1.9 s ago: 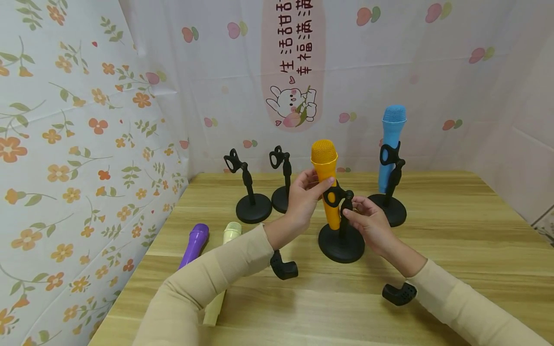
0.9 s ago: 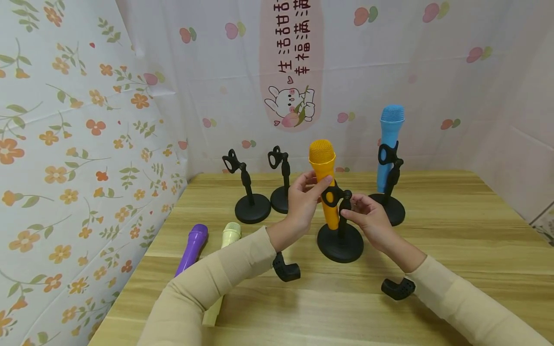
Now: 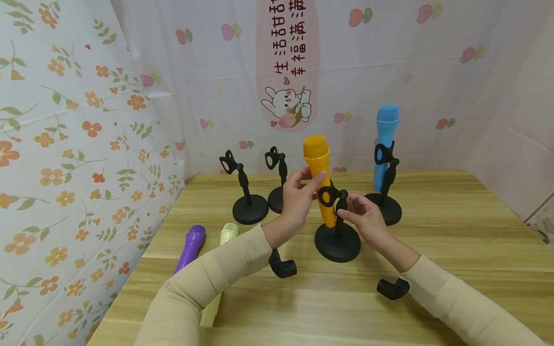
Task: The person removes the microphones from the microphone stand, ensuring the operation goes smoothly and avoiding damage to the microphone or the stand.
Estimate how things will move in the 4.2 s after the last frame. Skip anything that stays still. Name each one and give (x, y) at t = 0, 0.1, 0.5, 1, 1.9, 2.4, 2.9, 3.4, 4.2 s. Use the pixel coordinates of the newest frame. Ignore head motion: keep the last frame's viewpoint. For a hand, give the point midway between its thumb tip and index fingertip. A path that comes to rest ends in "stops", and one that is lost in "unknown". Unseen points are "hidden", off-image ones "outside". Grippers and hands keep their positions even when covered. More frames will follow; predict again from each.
orange microphone: (323, 181) (322, 180) (321, 179) (319, 178) (315, 175) (304, 165) (303, 172) (303, 176) (303, 180)
left hand: (325, 170) (324, 169) (322, 168) (319, 166) (315, 162) (301, 153) (299, 157) (300, 162) (303, 170)

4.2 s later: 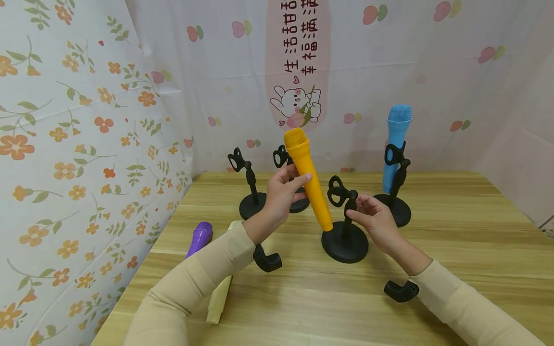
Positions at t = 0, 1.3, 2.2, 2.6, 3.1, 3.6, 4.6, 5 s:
orange microphone: (312, 180) (299, 196) (291, 216) (288, 226) (284, 238) (281, 247) (275, 263) (275, 267)
black microphone stand: (347, 224) (348, 223) (346, 214) (343, 206) (343, 197) (340, 188) (334, 178) (333, 176)
left hand: (312, 170) (298, 182) (291, 199) (289, 207) (287, 217) (283, 226) (280, 243) (279, 247)
right hand: (354, 206) (355, 207) (352, 196) (350, 187) (349, 176) (344, 167) (338, 157) (339, 156)

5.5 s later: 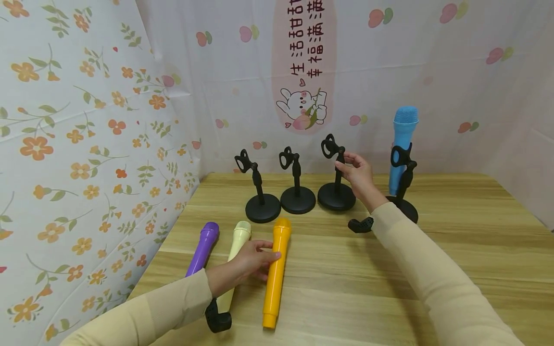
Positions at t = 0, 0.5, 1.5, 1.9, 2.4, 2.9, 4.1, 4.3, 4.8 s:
left hand: (281, 252) (280, 253) (277, 257) (277, 256) (275, 256) (275, 255) (269, 238) (271, 232) (285, 213)
right hand: (343, 158) (340, 158) (338, 160) (338, 161) (338, 161) (339, 161) (350, 163) (352, 166) (358, 174)

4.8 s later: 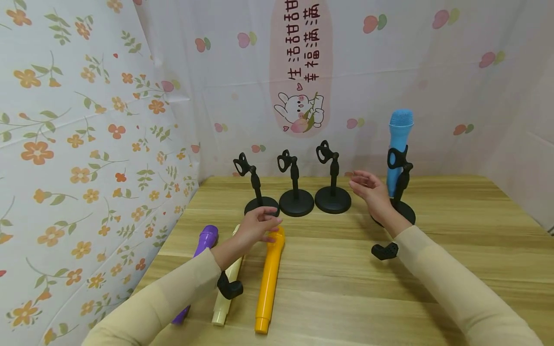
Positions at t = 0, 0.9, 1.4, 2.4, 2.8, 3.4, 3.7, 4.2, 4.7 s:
left hand: (284, 215) (317, 192) (334, 178) (363, 161) (371, 154) (393, 146) (396, 143) (402, 140) (402, 140)
right hand: (355, 176) (374, 187) (384, 192) (410, 189) (413, 184) (407, 182) stops

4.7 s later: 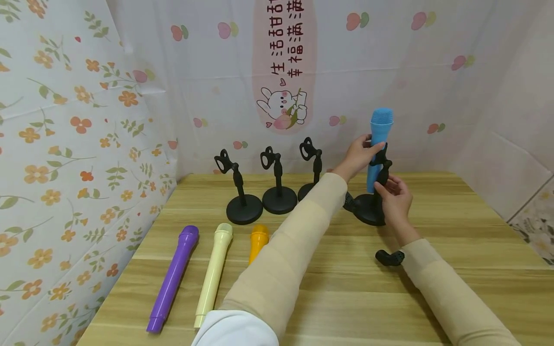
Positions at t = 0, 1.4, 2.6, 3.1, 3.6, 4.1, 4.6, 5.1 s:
blue microphone: (377, 150) (375, 148) (362, 160) (353, 167) (349, 175) (345, 182) (344, 189) (343, 190)
black microphone stand: (379, 187) (380, 188) (373, 199) (366, 205) (360, 214) (358, 220) (357, 226) (356, 227)
left hand: (383, 138) (381, 135) (368, 147) (358, 155) (354, 162) (351, 169) (349, 175) (349, 178)
right hand: (384, 178) (385, 177) (376, 189) (369, 197) (366, 205) (363, 212) (362, 218) (361, 220)

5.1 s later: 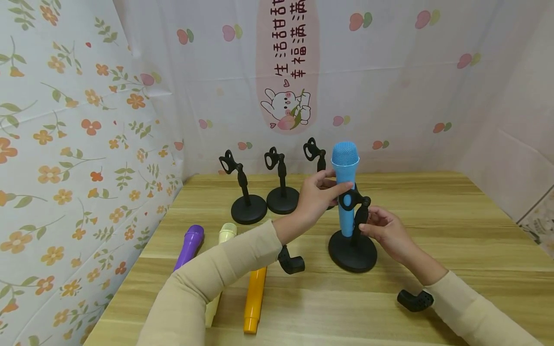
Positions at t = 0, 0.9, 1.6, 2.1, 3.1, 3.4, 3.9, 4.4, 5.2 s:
blue microphone: (346, 190) (344, 191) (344, 191) (344, 192) (344, 191) (344, 189) (343, 184) (340, 179) (339, 175)
left hand: (351, 178) (348, 180) (348, 177) (348, 176) (348, 175) (347, 173) (345, 168) (342, 163) (339, 159)

